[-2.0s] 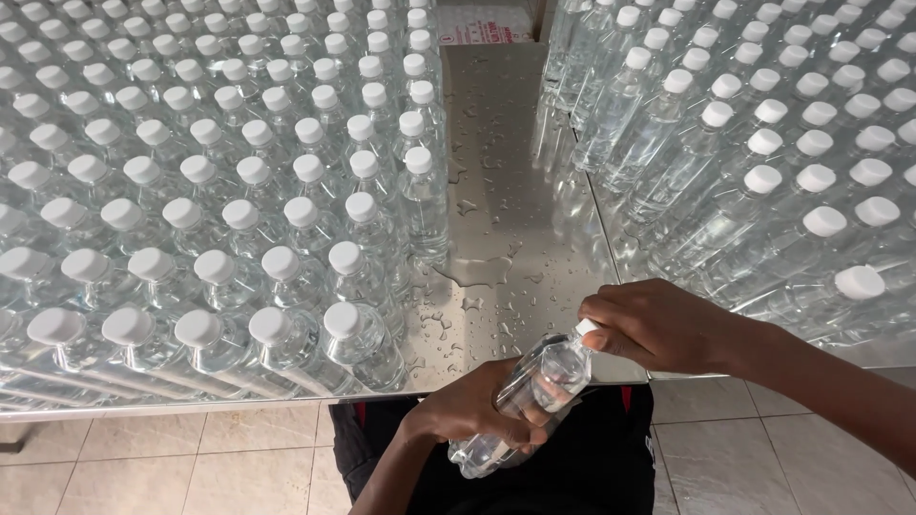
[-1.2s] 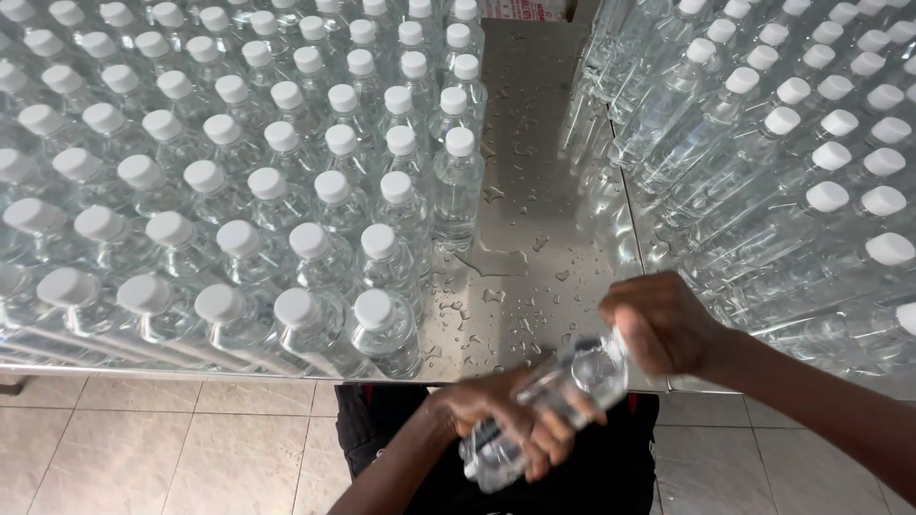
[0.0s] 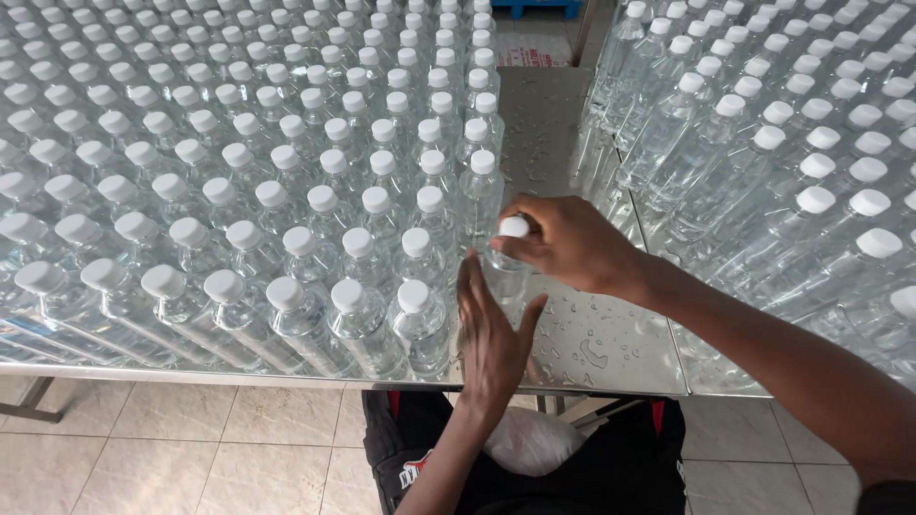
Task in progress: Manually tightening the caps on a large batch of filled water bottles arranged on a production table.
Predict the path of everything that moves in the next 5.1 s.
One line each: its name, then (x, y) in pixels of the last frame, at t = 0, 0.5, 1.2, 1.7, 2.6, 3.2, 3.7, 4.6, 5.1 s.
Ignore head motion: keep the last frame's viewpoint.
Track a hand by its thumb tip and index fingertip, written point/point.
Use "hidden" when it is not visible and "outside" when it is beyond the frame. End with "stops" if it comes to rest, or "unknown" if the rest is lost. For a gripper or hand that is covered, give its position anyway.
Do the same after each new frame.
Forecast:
clear water bottle with white cap: (505, 269) (486, 234) stops
clear water bottle with white cap: hidden hidden hidden hidden (634, 144) (615, 365) (564, 405) (573, 368) (561, 396)
left hand: (548, 298)/(474, 255) (529, 328)/(493, 283) (571, 361)/(558, 309) (586, 354)/(591, 332) (564, 371)/(567, 340) (627, 415)/(639, 332) (566, 439)/(598, 416) (578, 398)/(569, 328) (593, 422)/(594, 365)
right hand: (504, 243)/(504, 230) (505, 255)/(509, 198) (579, 265)/(557, 231) (611, 279)/(614, 251) (622, 114)/(649, 93) (629, 327)/(621, 299) (630, 370)/(612, 343) (608, 314)/(664, 348) (630, 363)/(628, 343)

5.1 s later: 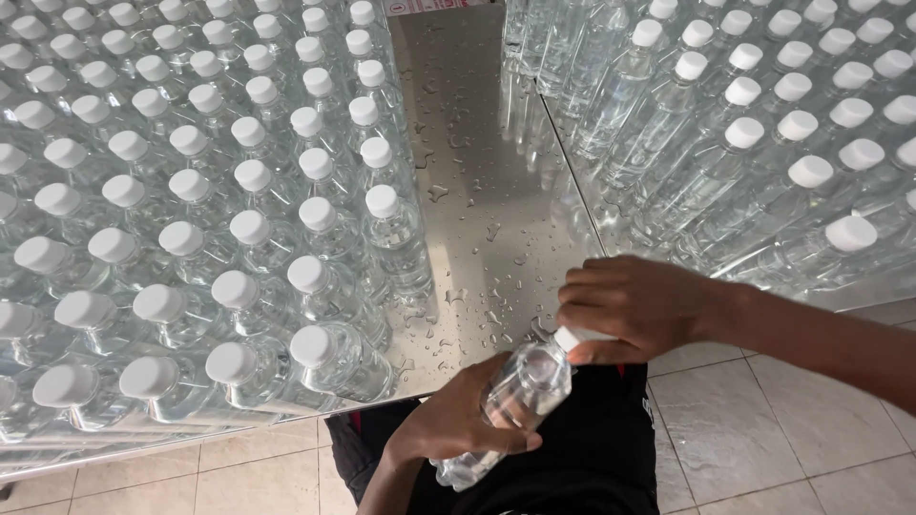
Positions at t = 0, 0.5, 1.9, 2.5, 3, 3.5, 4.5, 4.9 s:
clear water bottle with white cap: (508, 408) (524, 395) (516, 358) (409, 321) (395, 297) stops
clear water bottle with white cap: hidden hidden hidden hidden hidden outside (509, 280) (505, 347)
left hand: (541, 440)/(541, 360) (546, 422)/(530, 352) (516, 367)/(516, 310) (503, 373)/(438, 357) (479, 366)/(425, 329) (547, 388)/(534, 355) (538, 352)/(459, 260) (518, 330)/(534, 323)
right hand: (575, 356)/(573, 329) (562, 329)/(600, 333) (565, 287)/(604, 297) (396, 306)/(393, 279) (452, 195)/(435, 148) outside (503, 207)/(500, 197) (512, 239)/(503, 216)

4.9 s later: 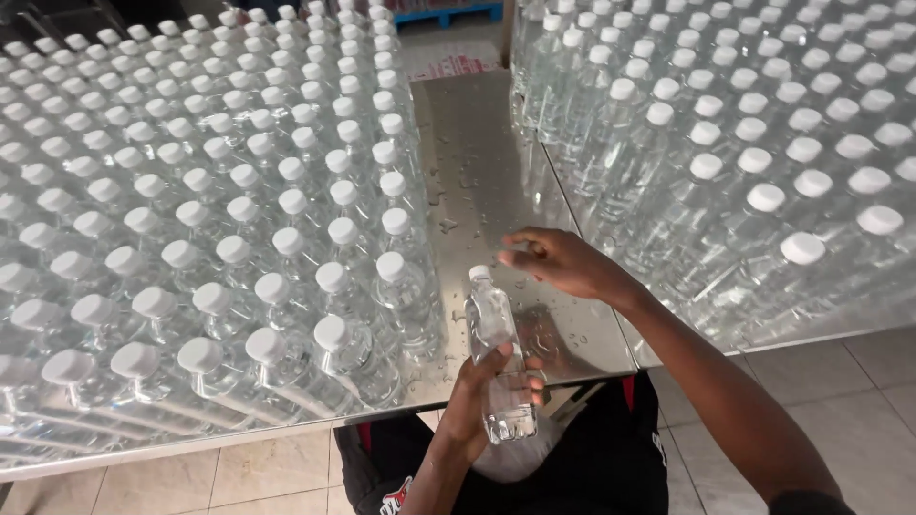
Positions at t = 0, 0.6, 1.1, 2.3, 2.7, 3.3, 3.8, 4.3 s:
clear water bottle with white cap: (499, 358) (496, 348) (516, 386) (543, 465) (519, 415) (514, 362) (408, 369) (413, 356)
left hand: (509, 340)/(527, 338) (521, 371)/(517, 329) (535, 418)/(522, 362) (512, 509)/(561, 503) (526, 457)/(549, 396) (519, 392)/(484, 334) (461, 397)/(385, 413) (448, 381)/(373, 383)
right hand: (505, 261)/(501, 246) (529, 279)/(502, 240) (543, 304)/(602, 325) (582, 429)/(592, 404) (569, 328)/(599, 352) (541, 293)/(554, 326) (408, 358)/(396, 328) (428, 395)/(424, 301)

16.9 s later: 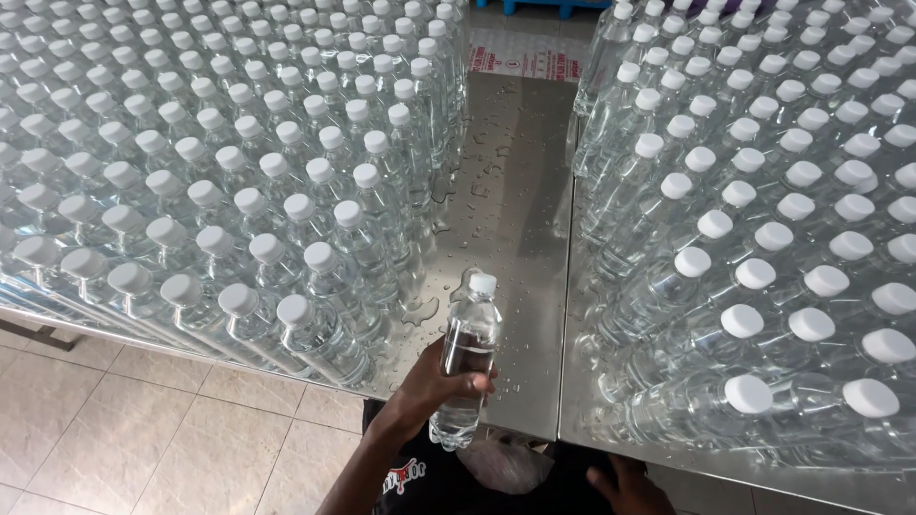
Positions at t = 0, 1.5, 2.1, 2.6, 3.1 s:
clear water bottle with white cap: (467, 363) (476, 376) (495, 457) (513, 431) (494, 487)
left hand: (487, 384)/(493, 352) (496, 409)/(502, 362) (499, 505)/(541, 451) (529, 467)/(519, 410) outside/(535, 488)
right hand: (585, 492)/(602, 462) outside/(575, 482) (571, 429)/(562, 389) (563, 387)/(618, 417) (559, 500)/(549, 423)

